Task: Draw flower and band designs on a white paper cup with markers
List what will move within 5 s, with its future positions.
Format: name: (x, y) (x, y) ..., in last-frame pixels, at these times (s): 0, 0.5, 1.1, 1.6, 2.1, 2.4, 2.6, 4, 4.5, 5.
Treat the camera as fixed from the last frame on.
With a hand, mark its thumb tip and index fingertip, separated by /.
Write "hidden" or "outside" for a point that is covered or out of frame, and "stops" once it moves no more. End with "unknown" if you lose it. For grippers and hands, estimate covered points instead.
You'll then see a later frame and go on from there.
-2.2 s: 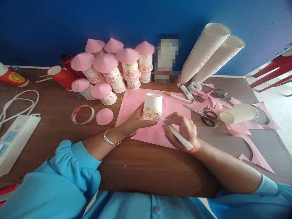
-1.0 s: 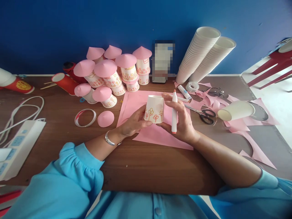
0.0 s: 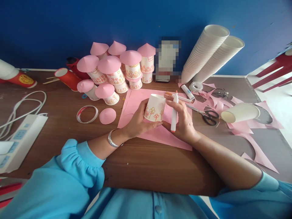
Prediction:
white paper cup with flower drawings: (155, 108) (153, 107) (159, 110) (151, 105) (152, 103) (156, 103) (156, 105) (155, 116) (159, 122) (160, 120)
white marker with red end: (175, 113) (176, 113) (178, 113) (179, 126) (182, 125) (181, 112) (179, 113) (177, 121) (180, 125) (179, 123)
left hand: (163, 124)/(155, 102) (161, 124)/(155, 100) (160, 127)/(161, 110) (162, 118)/(150, 98) (156, 118)/(156, 104) (152, 115)/(160, 106) (152, 115)/(159, 106) (156, 130)/(156, 112) (159, 138)/(161, 116) (147, 118)/(140, 101)
right hand: (157, 123)/(165, 102) (157, 123)/(166, 102) (158, 123)/(168, 103) (167, 128)/(166, 111) (170, 122)/(167, 114) (158, 126)/(171, 99) (158, 125)/(169, 100) (156, 133)/(167, 109) (159, 134)/(170, 116) (159, 132)/(169, 112)

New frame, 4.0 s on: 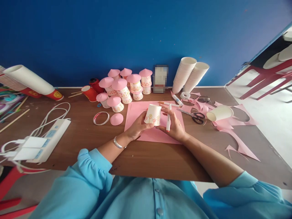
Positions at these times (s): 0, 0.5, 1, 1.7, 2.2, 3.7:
white paper cup with flower drawings: (153, 115) (156, 119) (157, 118) (159, 115) stops
left hand: (154, 124)/(154, 113) (156, 130)/(157, 116) (147, 117)/(142, 105) (131, 95)/(124, 90) (130, 93)/(123, 89) (150, 121)/(147, 110)
right hand: (155, 128)/(161, 109) (157, 129)/(163, 113) (157, 128)/(163, 111) (161, 123)/(165, 106) stops

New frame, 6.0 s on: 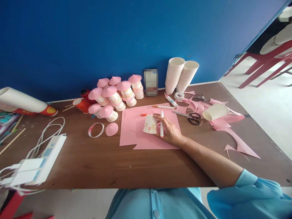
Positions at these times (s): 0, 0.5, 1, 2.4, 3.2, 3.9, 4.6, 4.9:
white paper cup with flower drawings: (151, 124) (150, 125) (150, 125) (149, 114) (151, 115) (148, 114) stops
white marker with red end: (162, 124) (162, 124) (162, 125) (167, 113) (164, 115) (165, 116) (165, 115) (168, 115)
right hand: (153, 133)/(153, 116) (153, 133)/(152, 116) (153, 132)/(152, 117) (156, 119)/(156, 107) (152, 126)/(155, 108) (155, 125)/(157, 109) (155, 124)/(157, 108) (158, 119)/(159, 107)

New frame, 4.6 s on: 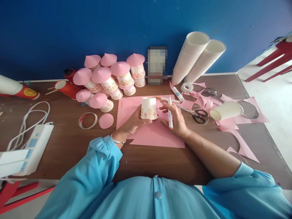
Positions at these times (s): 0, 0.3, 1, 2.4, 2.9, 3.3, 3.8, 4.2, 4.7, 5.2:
white marker with red end: (170, 113) (173, 112) (169, 114) (171, 113) (173, 114) (183, 125) (172, 132) (172, 136) (172, 136) (175, 139)
left hand: (153, 121)/(153, 104) (152, 120)/(153, 104) (150, 123)/(155, 110) (152, 121)/(155, 107) (150, 120)/(153, 108) (152, 122)/(153, 106) (154, 123)/(154, 111) (157, 124)/(156, 112) (154, 125)/(156, 111) (154, 127)/(157, 115)
right hand: (156, 121)/(161, 104) (160, 115)/(164, 102) (152, 128)/(159, 103) (157, 120)/(161, 104) (162, 115)/(162, 105) (171, 122)/(161, 111) (159, 127)/(159, 125) (159, 129)/(157, 127) (158, 131)/(157, 126) (159, 130)/(159, 130)

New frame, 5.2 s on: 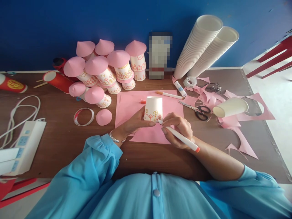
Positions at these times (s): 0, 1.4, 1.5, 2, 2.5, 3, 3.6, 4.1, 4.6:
white marker with red end: (181, 137) (180, 134) (180, 134) (184, 133) (181, 133) (180, 134) (178, 121) (172, 116) (169, 110)
left hand: (157, 124)/(159, 111) (156, 120)/(156, 104) (156, 120)/(156, 104) (153, 118)/(157, 106) (153, 117)/(159, 110) (154, 120)/(157, 111) (153, 119)/(155, 106) (150, 117)/(153, 106) (156, 116)/(150, 101)
right hand: (162, 128)/(163, 128) (163, 125)/(164, 121) (163, 125)/(165, 122) (165, 124)/(166, 124) (163, 125)/(164, 126) (164, 126)/(163, 127) (169, 115)/(164, 113) (165, 114)/(161, 107) (163, 109)/(161, 102)

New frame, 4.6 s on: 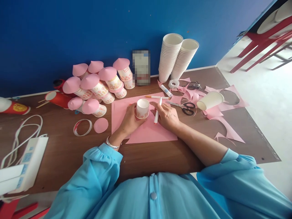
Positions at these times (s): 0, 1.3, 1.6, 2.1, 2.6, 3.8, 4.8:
white marker with red end: (158, 111) (172, 116) (169, 117) (164, 120) (163, 122) (162, 125) (160, 111)
red marker cap: (133, 107) (133, 107) (133, 112) (139, 126) (142, 126) (141, 127) (151, 104)
left hand: (147, 118)/(140, 105) (124, 107)/(127, 105) (132, 112)/(134, 110) (141, 128)/(139, 126) (145, 128)/(142, 126) (141, 127)/(138, 128) (133, 115)/(133, 113)
right hand: (153, 110)/(150, 104) (163, 113)/(161, 114) (162, 115)/(162, 116) (158, 120)/(157, 121) (156, 123)/(157, 124) (157, 127)/(156, 127) (164, 108)/(156, 111)

